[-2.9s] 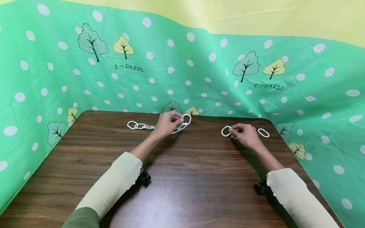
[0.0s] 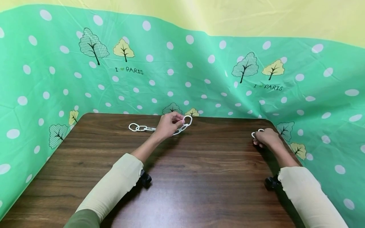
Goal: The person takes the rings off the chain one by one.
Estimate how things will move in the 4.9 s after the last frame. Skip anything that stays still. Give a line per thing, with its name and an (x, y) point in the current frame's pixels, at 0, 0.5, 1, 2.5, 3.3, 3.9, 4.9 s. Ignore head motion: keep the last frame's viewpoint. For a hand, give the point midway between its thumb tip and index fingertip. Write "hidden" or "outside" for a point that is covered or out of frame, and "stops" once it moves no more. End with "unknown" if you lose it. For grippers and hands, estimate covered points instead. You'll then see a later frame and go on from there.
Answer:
right hand: (262, 140) (251, 135) (237, 134) (207, 124) (198, 120) stops

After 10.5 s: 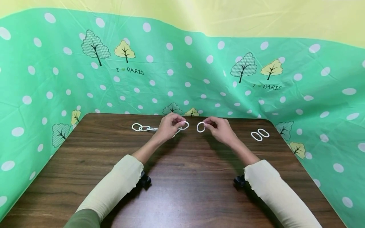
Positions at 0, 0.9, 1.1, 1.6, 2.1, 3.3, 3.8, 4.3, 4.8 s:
white oval ring: (201, 127) (213, 131) (216, 132) (224, 133) (232, 132) (246, 133) stops
right hand: (210, 124) (222, 128) (225, 128) (233, 130) (241, 129) (257, 131) (259, 133) (257, 132) (249, 130)

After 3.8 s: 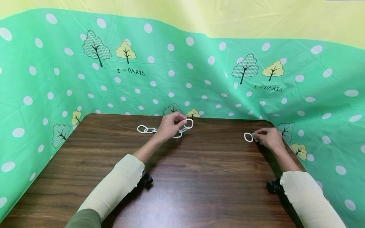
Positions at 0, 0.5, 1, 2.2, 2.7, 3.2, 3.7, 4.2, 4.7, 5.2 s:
left hand: (192, 121) (192, 121) (192, 121) (192, 121) (192, 121) (192, 121) (192, 121) (192, 121) (192, 126) (192, 130)
right hand: (261, 134) (259, 134) (251, 131) (223, 126) (213, 125) (205, 122) (195, 120) (193, 121) (195, 121) (196, 121)

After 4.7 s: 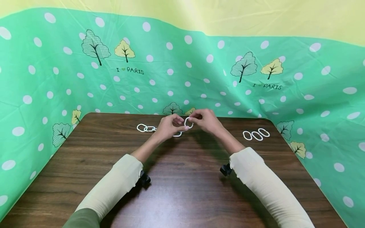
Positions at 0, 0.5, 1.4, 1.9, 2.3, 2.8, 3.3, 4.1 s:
right hand: (194, 119) (195, 119) (199, 121) (199, 124) (200, 124) (200, 125) stops

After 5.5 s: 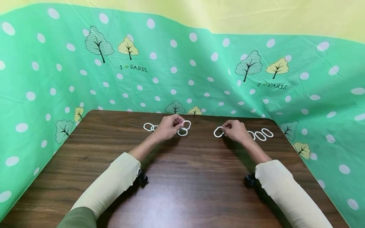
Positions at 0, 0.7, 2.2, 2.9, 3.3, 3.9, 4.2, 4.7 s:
white oval ring: (219, 132) (227, 134) (240, 134) stops
right hand: (228, 129) (236, 132) (245, 130) (241, 129) (233, 128) (219, 128) (212, 128) (206, 126)

